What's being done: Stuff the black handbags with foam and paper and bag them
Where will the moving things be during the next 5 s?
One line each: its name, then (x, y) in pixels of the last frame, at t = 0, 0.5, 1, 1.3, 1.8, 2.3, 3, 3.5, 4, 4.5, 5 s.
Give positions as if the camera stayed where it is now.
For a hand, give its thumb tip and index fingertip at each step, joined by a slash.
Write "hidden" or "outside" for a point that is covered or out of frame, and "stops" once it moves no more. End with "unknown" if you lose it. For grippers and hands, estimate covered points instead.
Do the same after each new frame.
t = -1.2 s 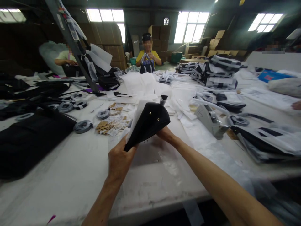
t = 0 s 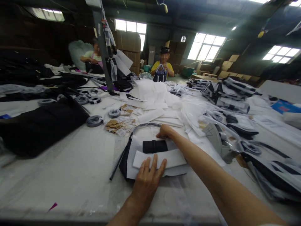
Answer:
black handbag with white foam padding: (151, 157) (156, 155) (157, 153) (159, 156) (160, 153) (159, 153) (156, 154) (159, 153) stops
translucent paper strip: (170, 176) (170, 178) (172, 182) (169, 194) (172, 201) (174, 204) (170, 157) (174, 195) (172, 197) stops
left hand: (155, 171)/(165, 161) (157, 167)/(167, 158) (156, 166)/(166, 158) (160, 176)/(166, 160) (165, 171)/(170, 163) (167, 171)/(170, 162) (167, 173)/(168, 165) (161, 173)/(167, 166) (160, 172)/(168, 162) (168, 172)/(168, 168) (167, 172)/(169, 167)
right hand: (154, 135)/(157, 133) (162, 131)/(163, 129) (172, 162)/(167, 161) (174, 173)/(167, 168) (188, 224)/(178, 208) outside (170, 149)/(174, 156) (183, 201)/(176, 195) (176, 173)/(172, 177) (175, 181)/(172, 180) (182, 200)/(175, 196)

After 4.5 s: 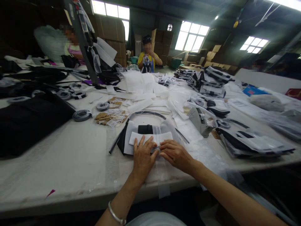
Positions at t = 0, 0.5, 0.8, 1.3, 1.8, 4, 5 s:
translucent paper strip: (162, 171) (163, 172) (163, 173) (158, 138) (158, 139) (157, 133) (157, 136)
left hand: (157, 150)/(157, 146) (156, 150)/(158, 146) (156, 150)/(157, 145) (154, 150)/(156, 147) (155, 144)/(156, 145) (160, 148)/(160, 138) (162, 148)/(159, 138)
right hand: (161, 154)/(160, 154) (168, 167)/(162, 165) (168, 184)/(160, 181) (158, 134)/(159, 136) (158, 135)/(159, 135) unknown

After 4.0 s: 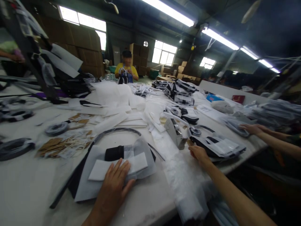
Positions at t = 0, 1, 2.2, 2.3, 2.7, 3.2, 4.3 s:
black handbag with white foam padding: (115, 164) (118, 167) (112, 168) (111, 169) (112, 170) (119, 166) (114, 169)
translucent paper strip: (130, 158) (130, 162) (125, 156) (124, 157) (125, 158) (132, 165) (127, 161)
left hand: (133, 179)/(133, 166) (135, 180)/(132, 166) (90, 189)/(93, 180) (84, 190)/(88, 188) (78, 200)/(79, 202) (94, 186)/(96, 167) (97, 184)/(98, 174)

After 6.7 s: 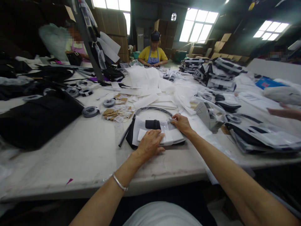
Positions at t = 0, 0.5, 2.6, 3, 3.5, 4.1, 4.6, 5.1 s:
black handbag with white foam padding: (155, 132) (154, 133) (159, 128) (163, 130) stops
translucent paper strip: (166, 133) (163, 128) (170, 129) (176, 126) (179, 128) (179, 130) (178, 127) (178, 128)
white foam tube: hidden hidden (231, 92) (216, 185) (188, 194) (188, 192) (164, 170) (170, 166)
left hand: (163, 150)/(164, 135) (144, 143)/(149, 137) (141, 143)/(151, 136) (159, 144)/(163, 138) (163, 147)/(167, 140) (163, 147)/(169, 141) (162, 148)/(171, 143) (163, 146)/(169, 141)
right hand: (172, 121)/(172, 119) (154, 142)/(151, 138) (235, 102)/(237, 97) (221, 194)/(214, 196) (179, 163)/(178, 152) (175, 155)/(174, 142) (172, 134)/(169, 132) (171, 139)/(167, 144)

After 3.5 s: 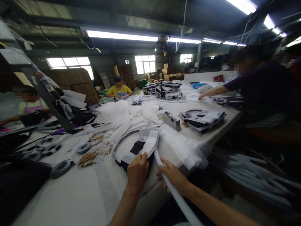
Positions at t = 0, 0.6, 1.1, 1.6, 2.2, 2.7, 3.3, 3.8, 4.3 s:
black handbag with white foam padding: (141, 149) (141, 150) (139, 149) (139, 149) (140, 149) (140, 149) (140, 147) (137, 148) (135, 149)
translucent paper strip: (150, 140) (150, 141) (149, 139) (149, 140) (147, 139) (147, 139) (148, 138) (145, 138) (142, 139)
white foam tube: (175, 191) (176, 189) (153, 184) (157, 177) (153, 167) (153, 163) (145, 168) hidden hidden
left hand: (144, 162)/(146, 154) (143, 162)/(146, 154) (143, 163)/(149, 155) (143, 161)/(146, 154) (142, 159)/(144, 153) (143, 160)/(143, 153) (143, 162)/(145, 154) (143, 169)/(143, 159) (140, 170)/(143, 160)
right hand: (159, 167)/(158, 160) (155, 163)/(153, 154) (148, 147)/(147, 147) (150, 152)/(149, 158) (148, 155)/(149, 160) (148, 148)/(147, 153) (146, 158)/(148, 160) (151, 151)/(152, 155) (141, 150)/(143, 154)

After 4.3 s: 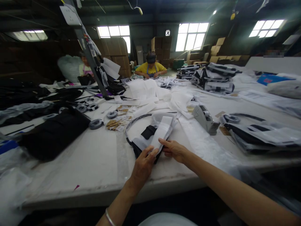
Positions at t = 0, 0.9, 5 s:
black handbag with white foam padding: (153, 134) (145, 128) hidden
translucent paper strip: (163, 127) (155, 125) hidden
bunch of thin white wrapping sheets: (181, 102) (181, 102) (187, 85)
left hand: (153, 156)/(158, 149) (133, 146)/(138, 137) unknown
right hand: (158, 138)/(159, 142) (142, 133)/(140, 135) (192, 71)/(195, 69)

